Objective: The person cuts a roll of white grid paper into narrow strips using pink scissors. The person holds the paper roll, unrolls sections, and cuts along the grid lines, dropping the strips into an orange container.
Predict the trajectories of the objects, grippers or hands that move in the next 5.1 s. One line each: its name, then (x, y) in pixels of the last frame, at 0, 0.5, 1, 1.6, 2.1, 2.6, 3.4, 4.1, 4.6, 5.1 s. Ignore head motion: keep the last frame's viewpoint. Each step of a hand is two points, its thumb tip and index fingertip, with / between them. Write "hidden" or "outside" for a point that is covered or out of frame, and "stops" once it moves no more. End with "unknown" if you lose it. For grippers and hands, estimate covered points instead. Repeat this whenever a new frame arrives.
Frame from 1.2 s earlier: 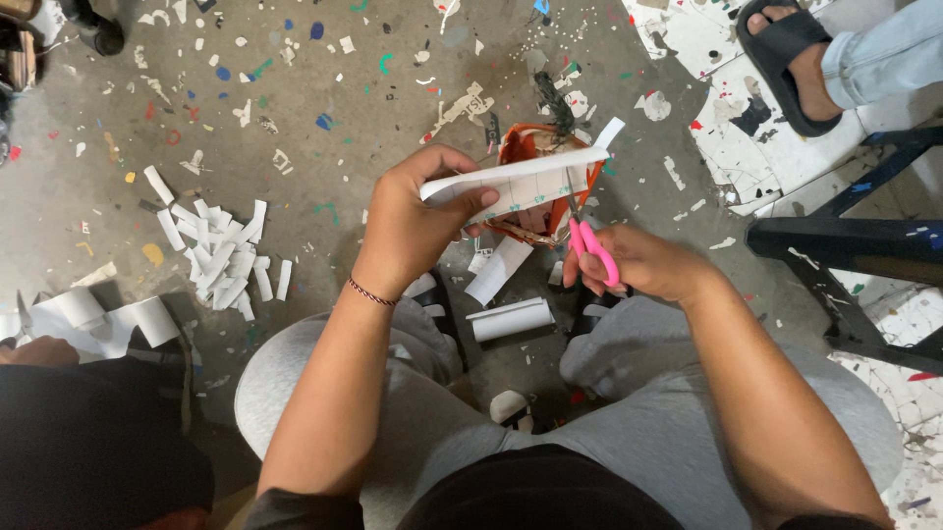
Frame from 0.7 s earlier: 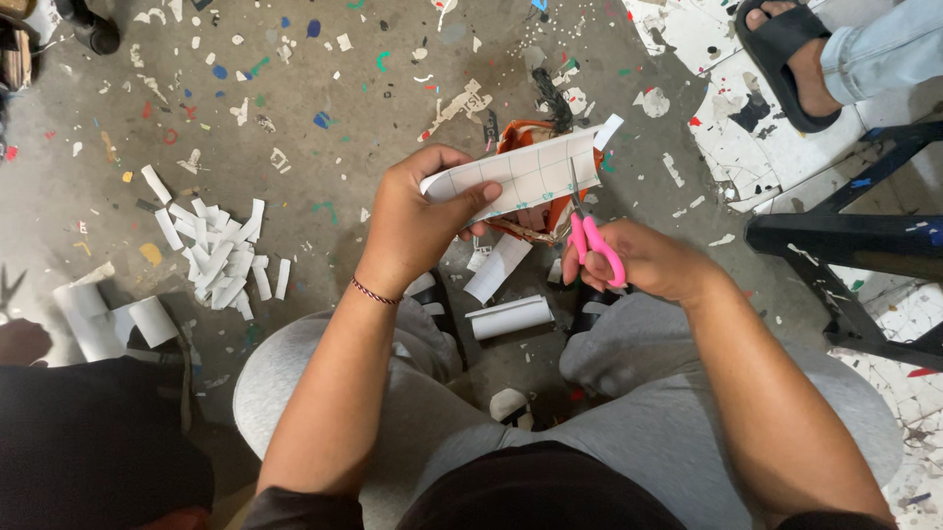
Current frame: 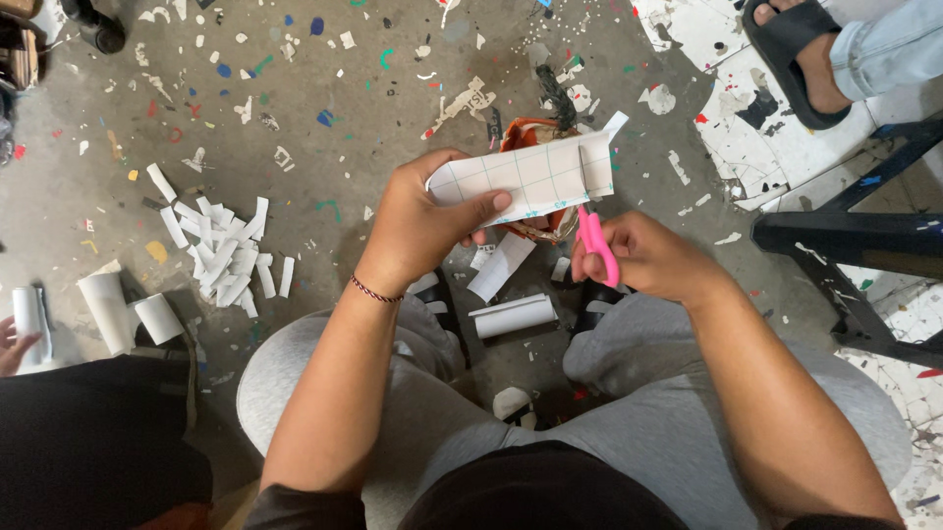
pink scissors: (591, 225) (596, 228) (610, 229) (582, 223) (571, 245) (569, 242) (587, 241) (599, 224) (576, 247) (571, 245)
white grid paper roll: (522, 180) (523, 183) (537, 205) (502, 190) (519, 187) (517, 186) (527, 206) (535, 225) (508, 171) (522, 170)
left hand: (506, 200)/(490, 185) (516, 213)/(505, 192) (526, 233)/(517, 208) (488, 201)/(480, 190) (511, 199)/(495, 185) (514, 202)/(496, 186) (532, 229)/(520, 199) (534, 236)/(527, 216) (498, 170)/(490, 164) (511, 181)/(483, 158)
right hand: (585, 269)/(585, 279) (586, 266)/(587, 273) (591, 259)/(588, 271) (573, 255)/(567, 273) (572, 279)/(560, 294) (567, 286)/(567, 294) (575, 277)/(570, 281) (588, 249)/(578, 264) (573, 285)/(563, 285) (567, 287)/(561, 291)

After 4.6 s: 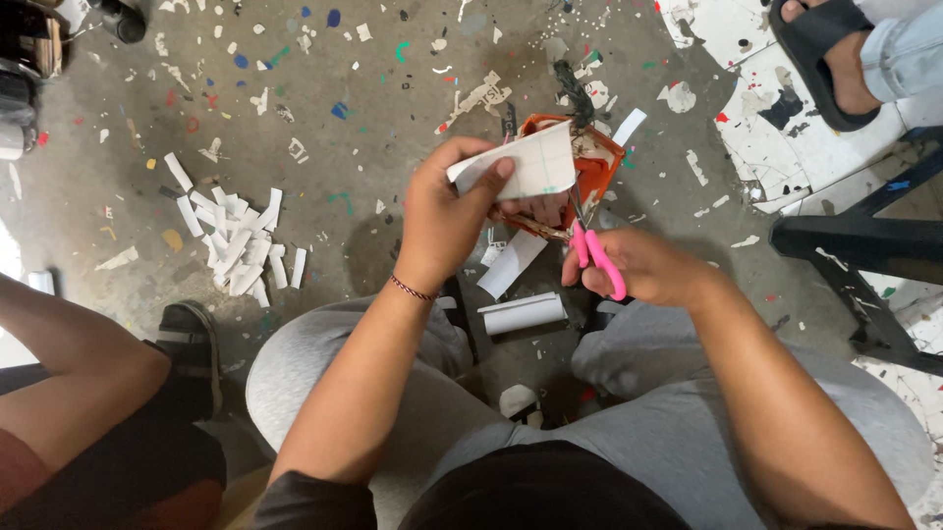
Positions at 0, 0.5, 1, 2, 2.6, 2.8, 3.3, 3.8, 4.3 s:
pink scissors: (586, 243) (581, 241) (579, 234) (597, 235) (575, 222) (575, 217) (567, 224) stops
white grid paper roll: (519, 165) (532, 164) (541, 176) (550, 204) (538, 209) (531, 193) (543, 174) stops
left hand: (508, 164)/(500, 158) (521, 175)/(493, 152) (533, 187)/(490, 163) (556, 223)/(516, 185) (545, 225)/(516, 193) (536, 209)/(519, 186) (541, 189)/(537, 182) (539, 191)/(535, 190) (540, 190)/(535, 194)
right hand: (583, 281)/(573, 281) (576, 283)/(570, 287) (573, 274)/(572, 282) (582, 269)/(581, 278) (569, 240)/(578, 271) (571, 231)/(580, 269) (562, 246)/(568, 279) (565, 242)/(572, 276) (562, 251)/(571, 275)

